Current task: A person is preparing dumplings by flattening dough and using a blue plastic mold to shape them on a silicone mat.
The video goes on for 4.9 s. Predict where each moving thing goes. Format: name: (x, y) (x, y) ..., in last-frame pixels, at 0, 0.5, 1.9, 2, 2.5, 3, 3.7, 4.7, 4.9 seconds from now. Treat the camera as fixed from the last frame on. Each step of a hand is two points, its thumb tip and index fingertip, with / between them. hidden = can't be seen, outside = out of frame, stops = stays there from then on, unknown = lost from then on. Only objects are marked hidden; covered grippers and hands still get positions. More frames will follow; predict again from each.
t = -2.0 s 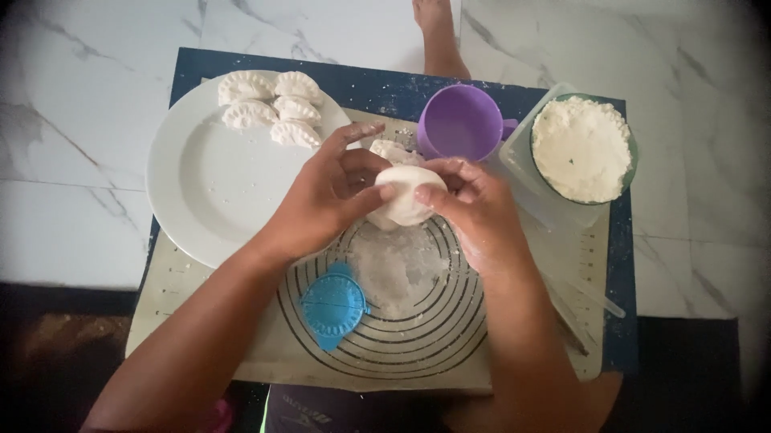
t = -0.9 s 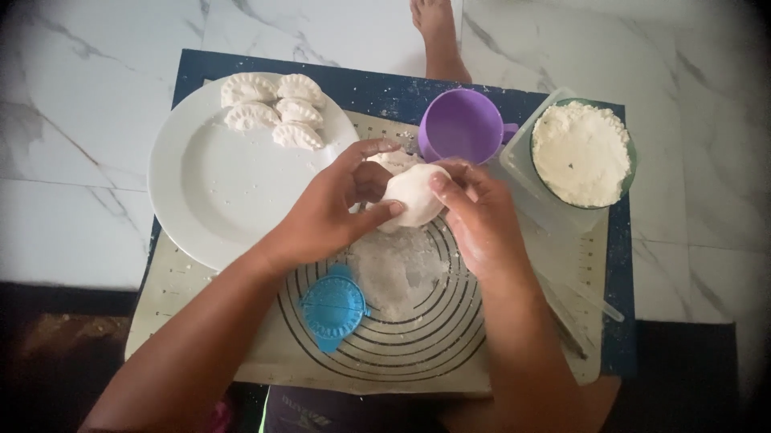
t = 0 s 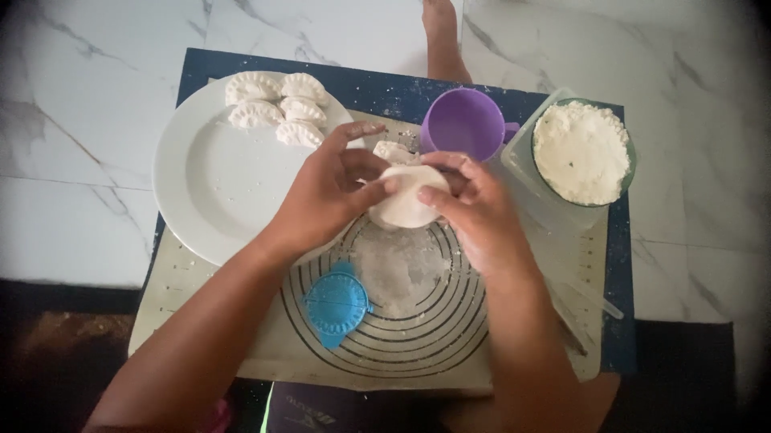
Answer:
flat white dough disc: (410, 196) (412, 289) (420, 286) stops
steel rolling pin: (564, 325) (564, 325) (456, 289) (451, 287) (484, 262) (472, 244) (467, 257) (477, 293) (475, 304)
blue plastic dumpling mold: (336, 303) (336, 303) (241, 296) (266, 316) stops
left hand: (392, 190)/(379, 127) (379, 158)/(368, 120) (273, 343)/(295, 308) (313, 326)/(321, 294) (428, 241)/(433, 221) (417, 172)/(415, 181) (419, 249)/(440, 203) (409, 335)/(432, 264) (407, 354)/(426, 281)
right hand: (416, 191)/(419, 161) (426, 284)/(440, 255) (492, 313)/(480, 284) (495, 309)/(481, 282) (517, 281)/(504, 248) (506, 272)/(505, 246) (484, 268)/(477, 248) (466, 295)/(463, 254) (470, 312)/(468, 272)

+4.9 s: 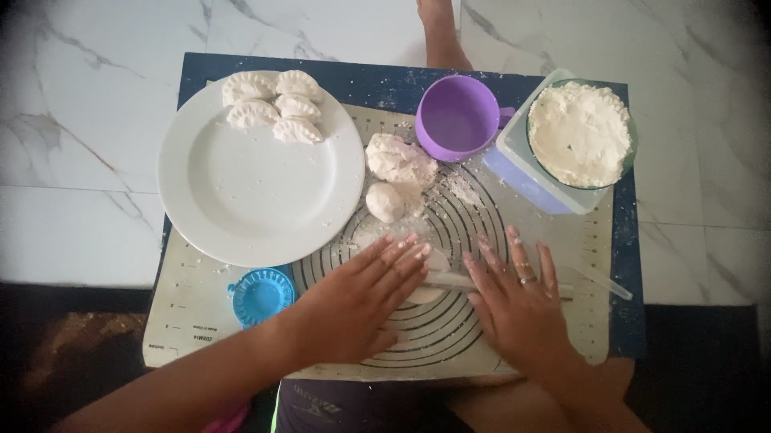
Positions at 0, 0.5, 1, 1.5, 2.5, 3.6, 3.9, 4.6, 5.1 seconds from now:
steel rolling pin: (470, 283) (470, 305) (477, 277) (484, 221) (471, 226) (493, 228) (482, 230) (491, 234) (497, 227)
left hand: (407, 336)/(424, 264) (395, 345)/(410, 287) (418, 275)/(428, 243) (432, 214)/(433, 193) (395, 177)/(395, 177) (390, 156)/(394, 144) (389, 146)/(399, 126) (444, 228)/(451, 203) (460, 216)/(453, 191)
right hand: (471, 294)/(469, 255) (476, 320)/(468, 299) (505, 293)/(508, 269) (505, 241)/(507, 220) (504, 244)/(498, 232) (530, 255)/(528, 229) (511, 253)/(510, 230) (502, 252)/(502, 226) (504, 242)/(505, 222)

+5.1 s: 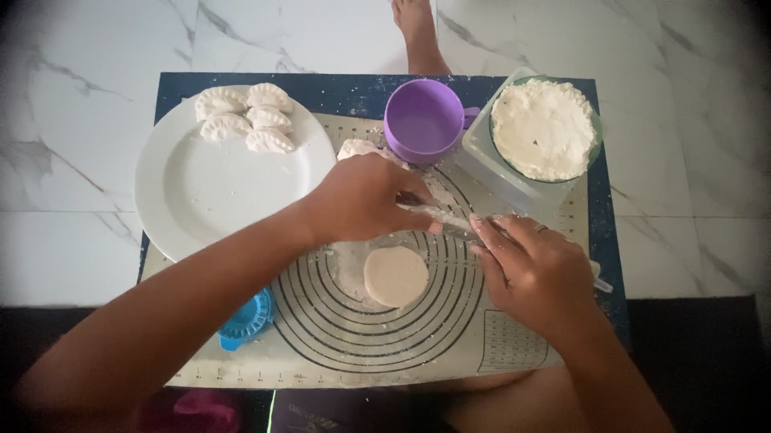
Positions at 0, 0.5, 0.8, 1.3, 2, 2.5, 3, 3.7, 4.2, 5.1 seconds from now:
steel rolling pin: (472, 231) (461, 241) (460, 236) (456, 237) (468, 236) (471, 236) (470, 237) (465, 251) (460, 246) (457, 253)
left hand: (433, 222)/(428, 198) (434, 206)/(428, 206) (411, 182)/(412, 183) (361, 146)/(372, 141) (372, 158)/(369, 151) (374, 164)/(364, 150) (359, 177)/(360, 156) (439, 266)/(443, 218) (435, 220)/(413, 223) (422, 248)/(407, 245)
right hand: (481, 246)/(481, 226) (467, 257)/(456, 234) (465, 252)/(461, 232) (479, 258)/(481, 238) (490, 260)/(493, 240) (496, 258)/(501, 240) (496, 258)/(500, 241) (475, 263)/(476, 242) (466, 262)/(469, 238) (480, 271)/(472, 244)

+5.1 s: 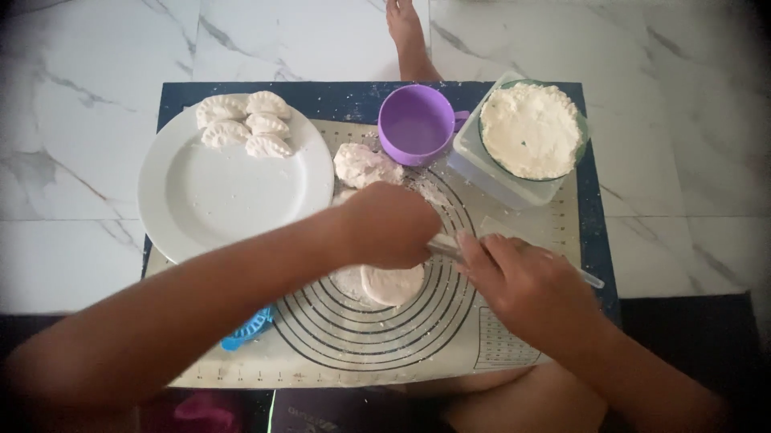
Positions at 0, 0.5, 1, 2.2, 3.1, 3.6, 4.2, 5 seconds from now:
steel rolling pin: (455, 249) (503, 240) (495, 236) (442, 261) (445, 300) (435, 287) (444, 271) (443, 316)
left hand: (422, 245)/(407, 242) (377, 175)/(360, 173) (360, 163)/(364, 156) (406, 284)/(416, 220) (396, 372)/(403, 286) (399, 308)/(407, 224) (397, 285)/(411, 229) (387, 382)/(395, 310)
right hand: (477, 266)/(469, 240) (551, 283)/(550, 248) (520, 278)/(526, 247) (466, 279)/(462, 255) (449, 349)/(452, 294) (474, 305)/(458, 273) (447, 284)/(454, 236) (457, 346)/(451, 315)

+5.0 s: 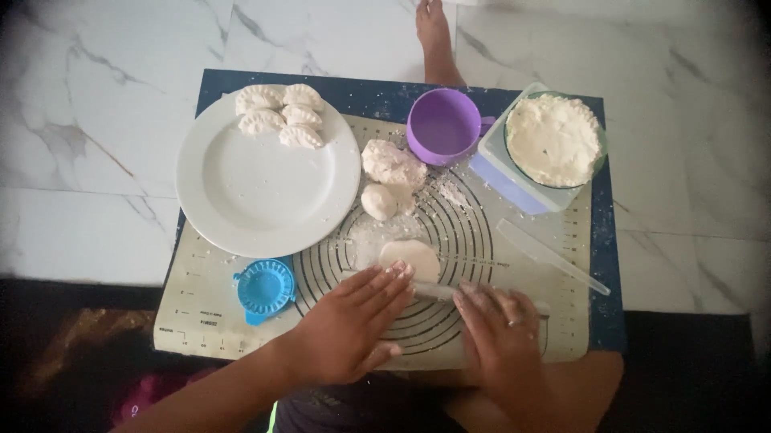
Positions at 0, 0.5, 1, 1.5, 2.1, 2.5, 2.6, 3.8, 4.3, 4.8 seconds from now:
flat white dough disc: (412, 266) (412, 266) (412, 266) (412, 266) (412, 266) (412, 266) (412, 266) (412, 266) (387, 265) (388, 269)
steel rolling pin: (451, 295) (433, 251) (418, 229) (424, 283) (431, 248) (432, 226) (434, 241) (493, 244) (433, 238) (433, 238)
blue plastic dumpling mold: (265, 287) (265, 287) (265, 287) (265, 287) (265, 287) (265, 287) (265, 287) (263, 288) (274, 295) (290, 247)
left hand: (398, 349)/(408, 285) (415, 261)/(431, 205) (404, 275)/(418, 226) (400, 327)/(407, 265) (420, 272)/(429, 221) (408, 289)/(425, 233) (402, 310)/(417, 255) (266, 291)/(220, 282) (260, 295)/(248, 276) (275, 246)/(266, 222)
right hand: (461, 324)/(457, 295) (455, 266)/(451, 249) (436, 282)/(441, 231) (450, 321)/(435, 284) (457, 271)/(452, 248) (438, 288)/(455, 238) (435, 315)/(448, 262) (530, 289)/(533, 261) (366, 283)/(388, 239) (376, 282)/(383, 247)

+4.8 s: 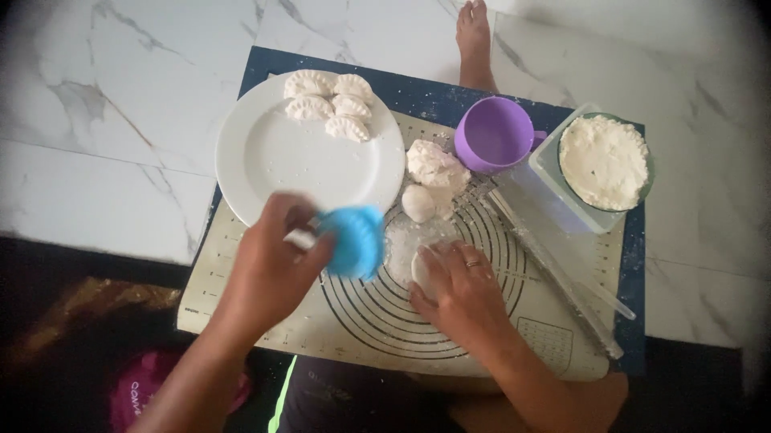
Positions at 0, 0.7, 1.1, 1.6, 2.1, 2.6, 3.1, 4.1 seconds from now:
flat white dough disc: (431, 272) (442, 278) (439, 279) (436, 280) (444, 286) (454, 290) (484, 262) (502, 210)
blue plastic dumpling mold: (352, 242) (456, 150) (456, 153) (454, 151) (456, 153) (457, 154) (454, 158) (478, 172)
left hand: (327, 237)/(319, 212) (439, 146)/(430, 127) (439, 149)/(430, 129) (438, 147)/(430, 130) (438, 150)/(431, 130) (440, 150)/(431, 130) (442, 150)/(435, 129) (454, 161)/(469, 140)
right hand: (410, 282)/(420, 248) (433, 279)/(442, 258) (435, 284)/(442, 259) (425, 283)/(420, 258) (443, 300)/(430, 269) (458, 303)/(444, 279) (503, 261)/(494, 249) (525, 210)/(520, 191)

